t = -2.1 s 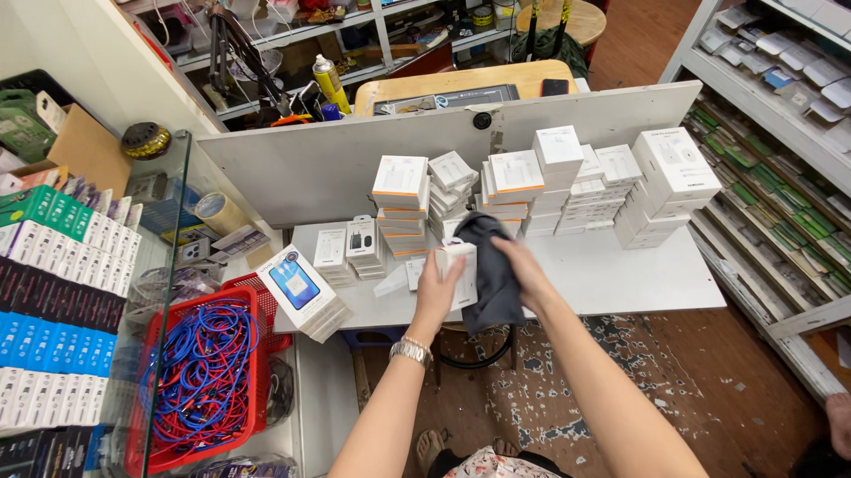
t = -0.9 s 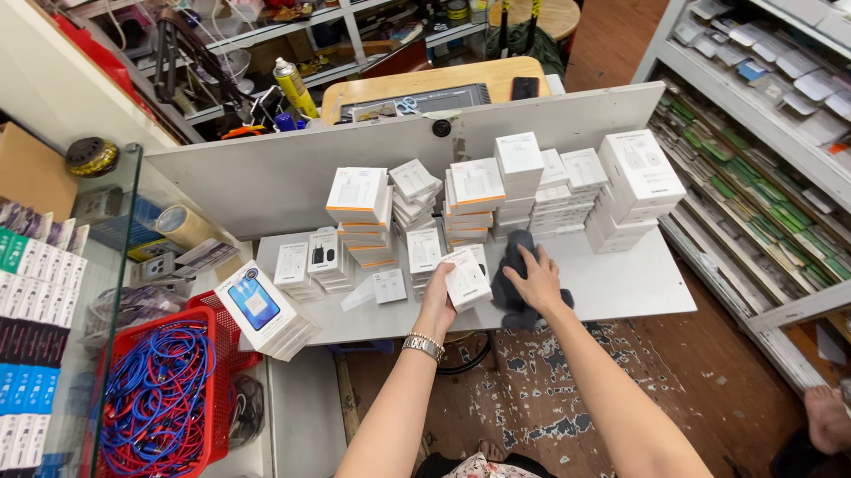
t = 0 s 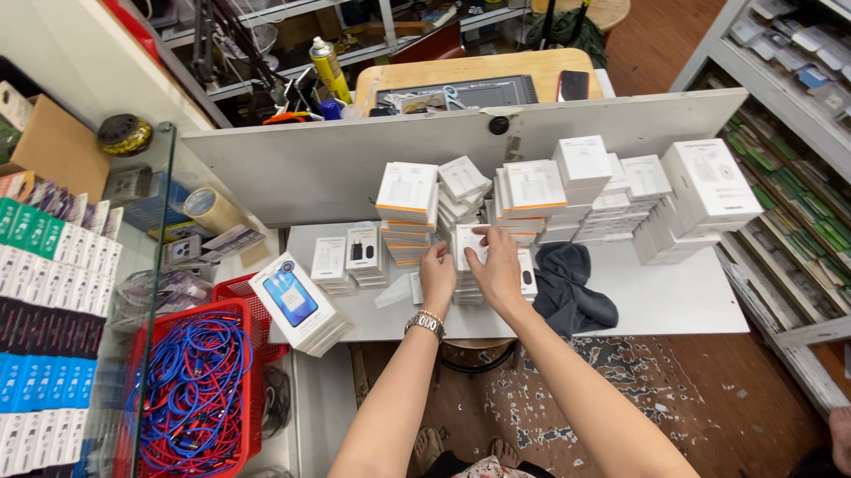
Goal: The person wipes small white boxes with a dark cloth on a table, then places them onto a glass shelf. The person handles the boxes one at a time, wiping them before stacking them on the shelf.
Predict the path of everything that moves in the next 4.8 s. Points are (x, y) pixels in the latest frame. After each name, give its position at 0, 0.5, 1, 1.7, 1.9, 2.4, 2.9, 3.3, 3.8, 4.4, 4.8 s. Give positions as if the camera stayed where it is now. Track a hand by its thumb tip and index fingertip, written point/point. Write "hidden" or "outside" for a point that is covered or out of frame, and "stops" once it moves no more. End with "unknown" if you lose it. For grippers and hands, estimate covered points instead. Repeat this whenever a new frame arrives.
dark gray cloth: (572, 288) (572, 288) (572, 288) (572, 288) (572, 288) (597, 288) (552, 349) (656, 335) (614, 306) (561, 331) (575, 325)
white box with black charger picture: (363, 248) (368, 246) (373, 258) (490, 296) (523, 297) (531, 296) (547, 283) (571, 309) (580, 291) (562, 286) (558, 292)
left hand: (445, 254)/(442, 245) (365, 273)/(352, 262) (359, 274)/(361, 278) (479, 284)/(477, 268) (499, 286)/(514, 276) (508, 278)/(532, 280) (533, 257)/(548, 255) (591, 299)/(592, 284) (597, 323)/(580, 269) (574, 298)/(562, 260) (559, 268)/(548, 257)
right hand: (467, 253)/(476, 235) (388, 266)/(388, 263) (391, 265)/(398, 260) (525, 295)/(514, 287) (560, 305)/(556, 300) (605, 282)/(618, 264) (605, 324)/(596, 299) (616, 305)/(613, 284) (649, 285)/(646, 263) (595, 299)/(591, 269) (618, 296)/(617, 268)

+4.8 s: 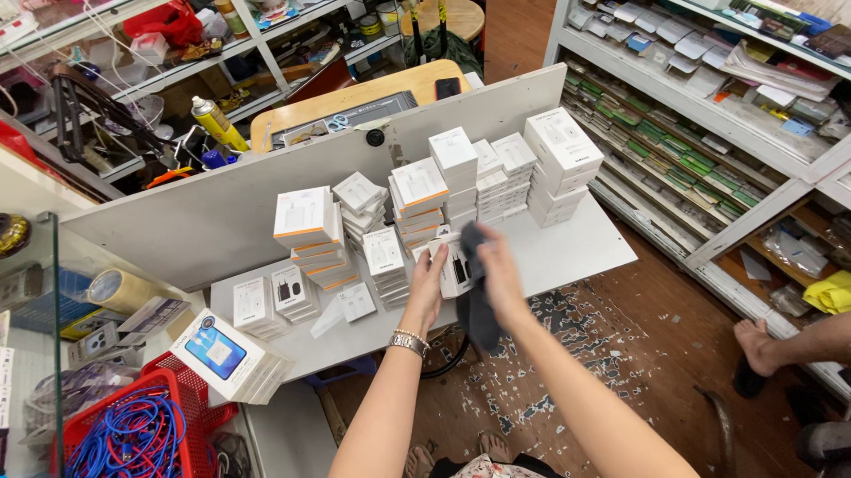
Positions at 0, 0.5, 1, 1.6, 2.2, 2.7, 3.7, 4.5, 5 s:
dark gray cloth: (477, 292) (486, 270) (497, 259) (497, 259) (497, 259) (497, 259) (497, 261) (447, 256) (505, 285)
white box with black charger picture: (452, 267) (441, 262) (435, 253) (427, 263) stops
white box with black charger picture: (289, 287) (289, 287) (289, 287) (289, 287) (288, 282) (294, 288) (407, 247) (436, 271) (459, 271)
left hand: (442, 245)/(438, 240) (415, 247)/(426, 243) (424, 259)/(414, 251) (402, 271)/(401, 267) (291, 302)/(270, 298) (290, 312)/(284, 309) (408, 260)/(399, 246) (450, 274)/(440, 246) (459, 286)/(460, 262)
right hand: (486, 252)/(481, 229) (508, 215)/(498, 201) (446, 265)/(446, 253) (406, 245)/(411, 233) (304, 296)/(308, 287) (302, 293)/(313, 287) (487, 275)/(488, 266) (453, 266)/(452, 248) (478, 252)/(474, 226)

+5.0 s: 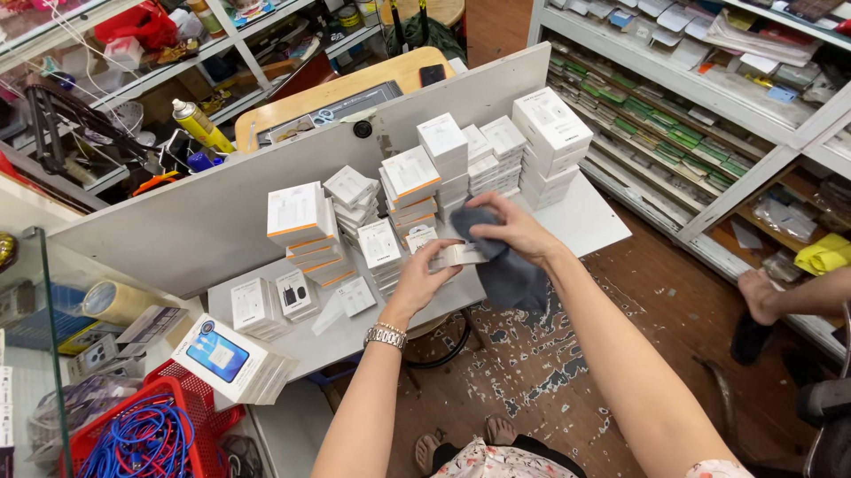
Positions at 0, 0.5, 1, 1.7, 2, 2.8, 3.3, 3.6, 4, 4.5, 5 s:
dark gray cloth: (505, 266) (489, 281) (484, 266) (484, 271) (479, 255) (477, 256) (517, 226) stops
white box with black charger picture: (459, 255) (457, 266) (454, 257) (449, 255) (438, 248) (415, 221) (426, 245) stops
left hand: (461, 269)/(459, 246) (461, 278)/(458, 257) (454, 269)/(451, 246) (447, 265)/(442, 241) (431, 242)/(425, 229) (396, 221)/(400, 221) (411, 237)/(394, 242) (414, 235)/(402, 228) (428, 257)/(398, 234) (325, 276)/(324, 270) (302, 312)/(290, 307)
right hand: (477, 234)/(471, 209) (463, 253)/(457, 233) (468, 246)/(463, 232) (471, 237)/(467, 227) (473, 218)/(478, 204) (477, 225)/(477, 211) (459, 233)/(458, 220) (444, 242)/(440, 230) (441, 249)/(440, 232) (347, 257)/(350, 256) (309, 296)/(316, 289)

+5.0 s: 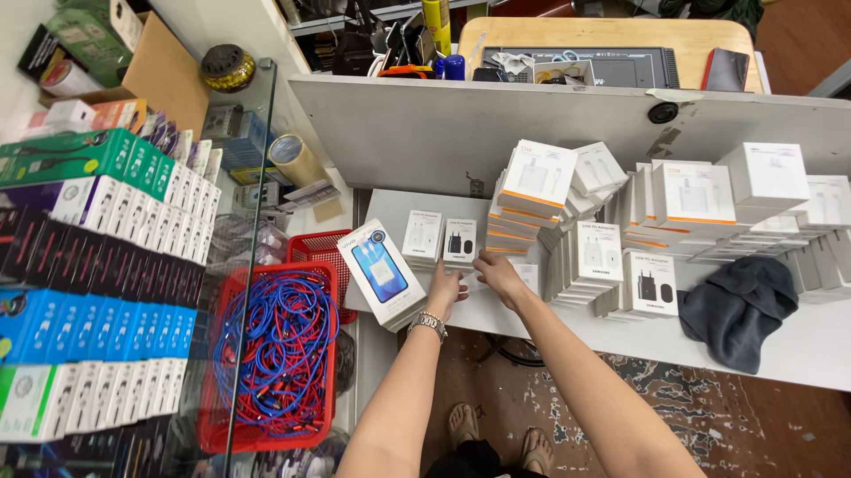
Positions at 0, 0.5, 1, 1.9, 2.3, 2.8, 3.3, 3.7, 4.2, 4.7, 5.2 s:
dark gray cloth: (737, 308) (737, 308) (737, 308) (723, 312) (721, 361) (729, 357) (740, 346) (703, 375) (714, 380) (716, 378) (721, 360)
white box with black charger picture: (460, 240) (463, 244) (508, 274) (688, 312) (698, 315) (729, 332) (722, 353) (718, 353) (707, 344) (709, 340) (697, 321)
left hand: (459, 271)/(444, 256) (460, 275)/(449, 261) (481, 261)/(507, 251) (668, 290)/(686, 285) (704, 292)/(716, 287) (749, 358)/(746, 312) (731, 375)/(760, 333) (698, 374)/(741, 337) (699, 372)/(737, 338) (697, 369)/(741, 334) (691, 352)/(725, 313)
right hand: (475, 262)/(479, 255) (475, 258)/(482, 259) (539, 296)/(530, 273) (745, 327)/(752, 318) (755, 335)/(763, 309) (780, 331)/(793, 302) (818, 344)/(813, 311) (754, 345)/(754, 335) (752, 348)/(754, 340) (761, 345)/(763, 336) (789, 348)/(782, 335)

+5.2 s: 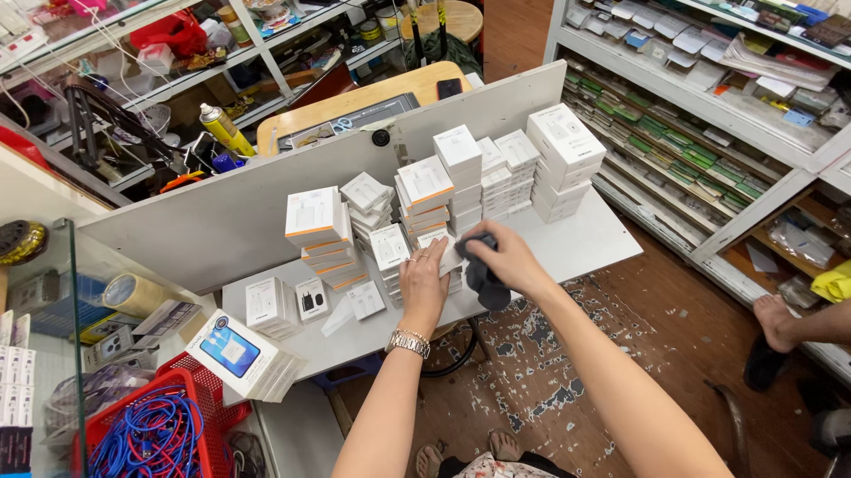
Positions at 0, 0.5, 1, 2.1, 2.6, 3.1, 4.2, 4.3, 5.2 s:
dark gray cloth: (484, 272) (484, 268) (494, 249) (514, 250) (514, 250) (514, 250) (514, 250) (514, 250) (510, 256)
white box with black charger picture: (311, 299) (311, 299) (311, 299) (311, 299) (311, 299) (314, 291) (350, 288) (380, 271) (463, 238)
left hand: (449, 277)/(445, 238) (445, 272)/(442, 233) (425, 241)/(414, 233) (367, 257)/(371, 248) (296, 309)/(284, 308) (312, 309)/(300, 310) (332, 281)/(332, 275) (363, 264)/(359, 258) (463, 233)/(449, 222)
right hand: (472, 239)/(472, 233) (455, 231)/(456, 223) (491, 194)/(489, 188) (393, 246)/(394, 241) (318, 294)/(320, 286) (328, 302)/(336, 301) (375, 292)/(362, 277) (405, 277)/(393, 261) (521, 254)/(533, 243)

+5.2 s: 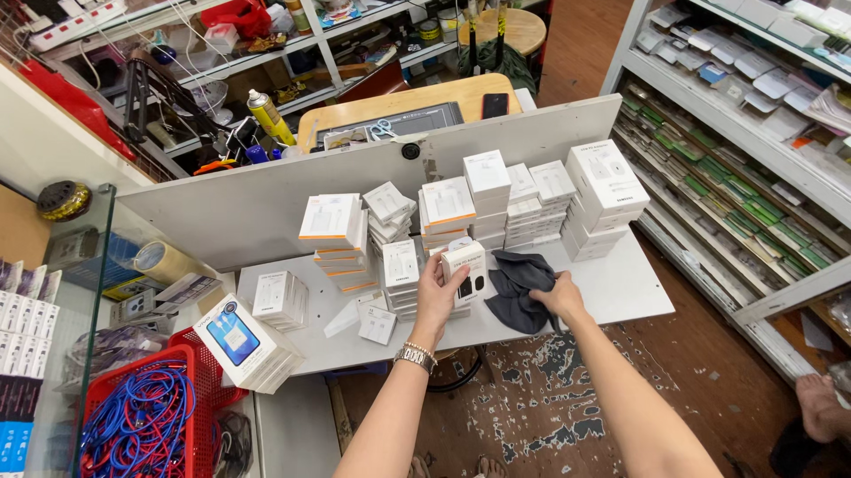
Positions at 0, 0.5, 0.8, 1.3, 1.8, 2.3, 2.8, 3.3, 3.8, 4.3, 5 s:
dark gray cloth: (521, 289) (474, 242) (511, 283) (488, 290) (499, 286) (515, 304) (497, 291) (509, 281) stops
white box with black charger picture: (467, 272) (461, 274) (480, 278) (478, 315) (483, 314) (467, 300) (456, 277) (444, 265) stops
left hand: (466, 268)/(455, 253) (480, 275)/(471, 257) (484, 293)/(478, 270) (489, 303)/(481, 286) (492, 304)/(491, 294) (475, 286)/(469, 277) (455, 265)/(447, 252) (431, 260)/(422, 245) (381, 269)/(381, 261) (263, 303)/(248, 298) (263, 301)/(251, 295)
right hand: (532, 291)/(548, 281) (482, 279)/(486, 266) (544, 252)/(532, 250) (498, 274)/(497, 270) (510, 265)/(507, 271) (535, 264)/(522, 264) (525, 264)/(525, 260) (458, 270)/(460, 252) (400, 271)/(403, 257) (298, 303)/(301, 297) (300, 297)/(306, 292)

